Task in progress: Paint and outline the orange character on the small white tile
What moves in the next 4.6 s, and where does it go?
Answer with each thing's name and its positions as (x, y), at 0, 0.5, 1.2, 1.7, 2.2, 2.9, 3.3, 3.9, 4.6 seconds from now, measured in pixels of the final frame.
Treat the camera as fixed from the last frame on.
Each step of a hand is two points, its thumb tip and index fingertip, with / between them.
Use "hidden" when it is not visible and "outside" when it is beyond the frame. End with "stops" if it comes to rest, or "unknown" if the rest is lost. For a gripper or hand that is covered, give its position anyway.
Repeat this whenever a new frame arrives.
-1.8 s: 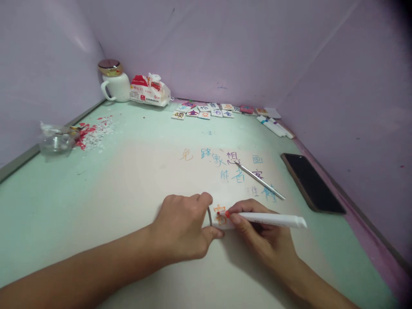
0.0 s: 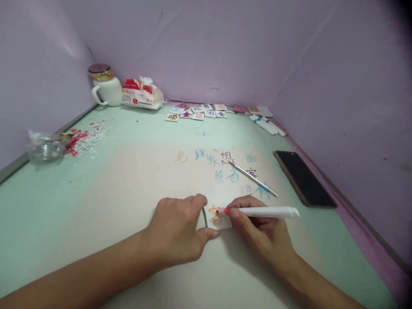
white marker with orange tip: (259, 212) (261, 211) (258, 217) (254, 221) (259, 217) (267, 212) (259, 215) stops
right hand: (230, 208)/(229, 213) (232, 208)/(232, 214) (227, 213)/(226, 219) (222, 219)/(220, 225) (229, 214)/(227, 222) (237, 206)/(236, 216) (230, 211)/(227, 215) (228, 211)/(227, 217) (232, 209)/(229, 217)

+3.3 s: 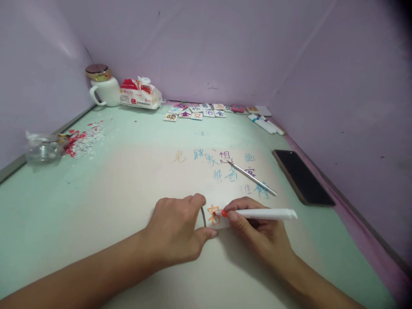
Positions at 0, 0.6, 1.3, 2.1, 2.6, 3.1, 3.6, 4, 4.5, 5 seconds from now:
white marker with orange tip: (257, 214) (256, 214) (257, 211) (260, 211) (263, 208) (266, 208) (264, 209) (270, 210) (265, 216) (258, 222)
right hand: (228, 210)/(225, 215) (227, 211)/(225, 217) (230, 209)/(228, 216) (233, 208)/(232, 217) (236, 206)/(235, 217) (240, 203)/(238, 214) (237, 205)/(237, 216) (240, 204)/(240, 216) (235, 210)/(234, 222) (226, 216)/(225, 226)

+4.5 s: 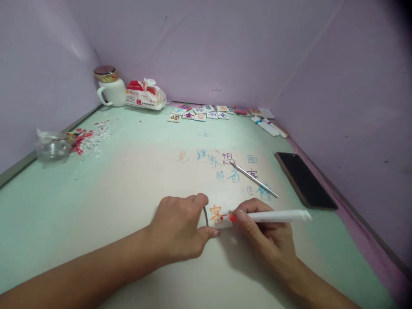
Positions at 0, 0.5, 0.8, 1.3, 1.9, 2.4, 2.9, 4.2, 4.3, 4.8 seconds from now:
white marker with orange tip: (268, 216) (261, 222) (260, 223) (262, 223) (259, 220) (263, 218) (265, 218) (263, 225) (262, 224) (264, 220)
right hand: (238, 210)/(237, 222) (229, 215)/(227, 225) (227, 217)/(226, 226) (230, 217)/(229, 229) (228, 215)/(227, 224) (233, 211)/(232, 221) (235, 211)/(233, 221) (230, 219)/(228, 229) (230, 219)/(228, 229) (234, 213)/(234, 225)

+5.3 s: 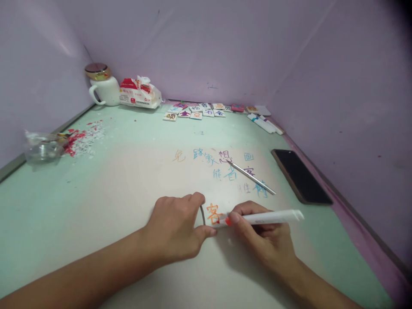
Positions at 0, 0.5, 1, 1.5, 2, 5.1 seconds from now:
white marker with orange tip: (263, 218) (265, 219) (265, 222) (278, 214) (271, 205) (256, 131)
right hand: (232, 212)/(232, 224) (232, 212)/(232, 225) (231, 215)/(230, 226) (243, 206)/(243, 218) (244, 198)/(241, 208) (264, 125)/(265, 121)

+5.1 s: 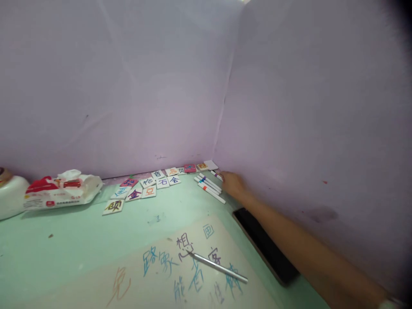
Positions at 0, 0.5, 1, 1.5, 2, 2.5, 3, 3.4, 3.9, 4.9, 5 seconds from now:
thin paintbrush with wooden handle: hidden hidden (218, 181) outside outside outside outside outside outside outside outside

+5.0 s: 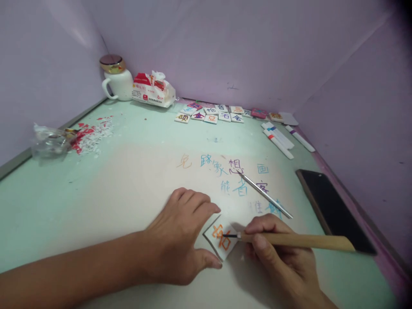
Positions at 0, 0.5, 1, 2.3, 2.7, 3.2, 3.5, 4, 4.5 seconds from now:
small white tile with orange character: (222, 237) (221, 238) (221, 231) (221, 225) stops
thin paintbrush with wooden handle: (290, 240) (286, 249) (293, 265) (298, 252) (294, 270) (291, 263) (282, 250) (278, 238) (260, 213)
left hand: (217, 257)/(219, 218) (210, 245)/(224, 220) (210, 241)/(220, 216) (215, 244)/(217, 217) (214, 243)/(218, 217) (215, 242)/(218, 218) (214, 244)/(218, 219) (214, 241)/(220, 218) (209, 240)/(221, 222)
right hand: (253, 230)/(247, 234) (245, 238)/(242, 244) (241, 244)/(245, 247) (256, 241)/(249, 235) (244, 244)/(245, 251) (239, 243)/(239, 247) (236, 233)/(238, 246) (236, 223)/(242, 243) (228, 218)/(237, 228)

